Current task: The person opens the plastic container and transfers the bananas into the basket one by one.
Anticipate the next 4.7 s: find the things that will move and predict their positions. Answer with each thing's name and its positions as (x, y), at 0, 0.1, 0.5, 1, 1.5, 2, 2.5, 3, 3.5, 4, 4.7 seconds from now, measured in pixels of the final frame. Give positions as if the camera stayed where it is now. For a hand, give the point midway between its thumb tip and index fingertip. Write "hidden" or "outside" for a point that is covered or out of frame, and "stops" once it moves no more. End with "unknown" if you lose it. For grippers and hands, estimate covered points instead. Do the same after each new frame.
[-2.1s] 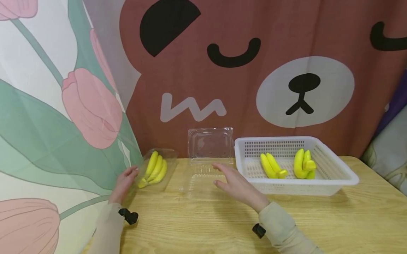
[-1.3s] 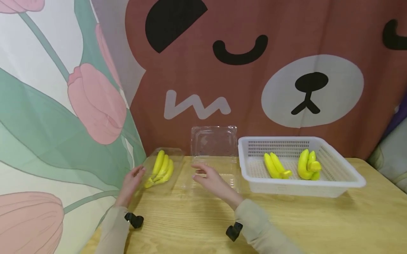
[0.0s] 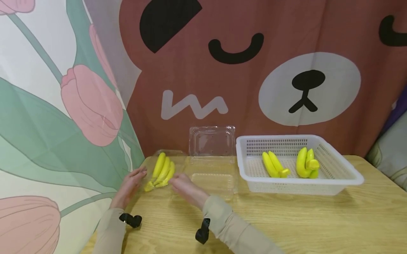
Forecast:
clear plastic clamshell container: (163, 172) (163, 172) (160, 167) (163, 156) (171, 150) (176, 146) (184, 144) (194, 143) (202, 142) (211, 142) (228, 144)
yellow banana bunch: (163, 171) (163, 171) (160, 167) (163, 158) (171, 153) (177, 149) (184, 147) (195, 145) (202, 145) (211, 145) (228, 147)
left hand: (146, 169) (146, 170) (142, 166) (144, 158) (153, 153) (159, 150) (166, 148) (177, 146) (186, 145) (194, 145) (210, 146)
right hand: (168, 182) (170, 181) (167, 177) (171, 164) (180, 159) (188, 154) (196, 152) (208, 151) (217, 149) (227, 149) (247, 150)

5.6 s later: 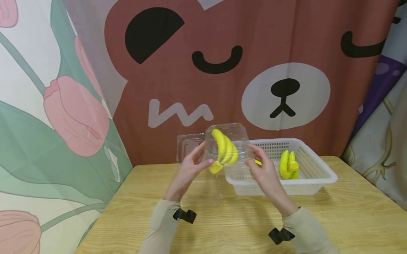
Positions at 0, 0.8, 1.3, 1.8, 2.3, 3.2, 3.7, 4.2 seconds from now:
clear plastic clamshell container: (226, 147) (243, 147) (247, 148) (250, 151) (250, 157) (261, 177) (271, 200) (279, 220)
yellow banana bunch: (226, 149) (241, 150) (246, 150) (249, 153) (250, 158) (257, 178) (266, 199) (273, 217)
left hand: (211, 151) (226, 152) (231, 153) (234, 154) (233, 159) (233, 167) (240, 182) (247, 199)
right hand: (248, 152) (267, 150) (273, 149) (278, 152) (278, 155) (287, 169) (293, 183) (297, 198)

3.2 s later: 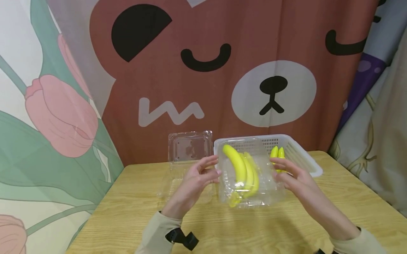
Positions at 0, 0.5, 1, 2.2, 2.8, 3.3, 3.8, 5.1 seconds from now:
clear plastic clamshell container: (249, 174) (259, 195) (266, 214) (257, 223) stops
yellow banana bunch: (245, 174) (252, 194) (259, 212) (251, 220) stops
left hand: (222, 164) (229, 179) (235, 195) (232, 208) (229, 207) (228, 215) (230, 219) (232, 221)
right hand: (273, 165) (280, 178) (283, 192) (276, 209) (279, 209) (261, 238) (257, 240) (237, 240)

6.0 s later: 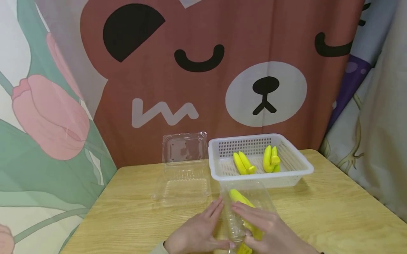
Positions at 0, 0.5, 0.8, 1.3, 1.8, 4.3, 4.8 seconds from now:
right hand: (240, 221) (255, 223) (266, 225) (276, 218) (299, 204) (290, 236) (289, 235)

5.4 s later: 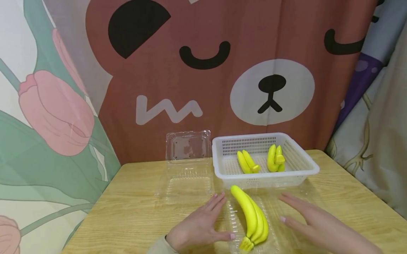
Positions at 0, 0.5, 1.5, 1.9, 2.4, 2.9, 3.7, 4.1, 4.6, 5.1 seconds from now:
yellow banana bunch: (254, 217) (254, 217) (255, 218) (252, 215) (253, 215) (253, 213) (249, 201) (249, 196) (249, 192) (249, 185)
right hand: (280, 208) (251, 193) (246, 205) (244, 206) (243, 207) (244, 206) (243, 196) (245, 192) (247, 189) (246, 182)

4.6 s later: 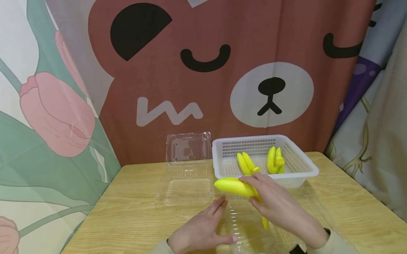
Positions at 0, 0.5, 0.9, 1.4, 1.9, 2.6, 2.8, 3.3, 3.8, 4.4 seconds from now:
yellow banana bunch: (250, 193) (249, 186) (246, 177) (251, 169) (255, 155) (252, 153) (250, 157) (248, 161) (243, 164) hidden
right hand: (247, 191) (247, 183) (243, 175) (250, 169) (255, 155) (252, 153) (250, 156) stops

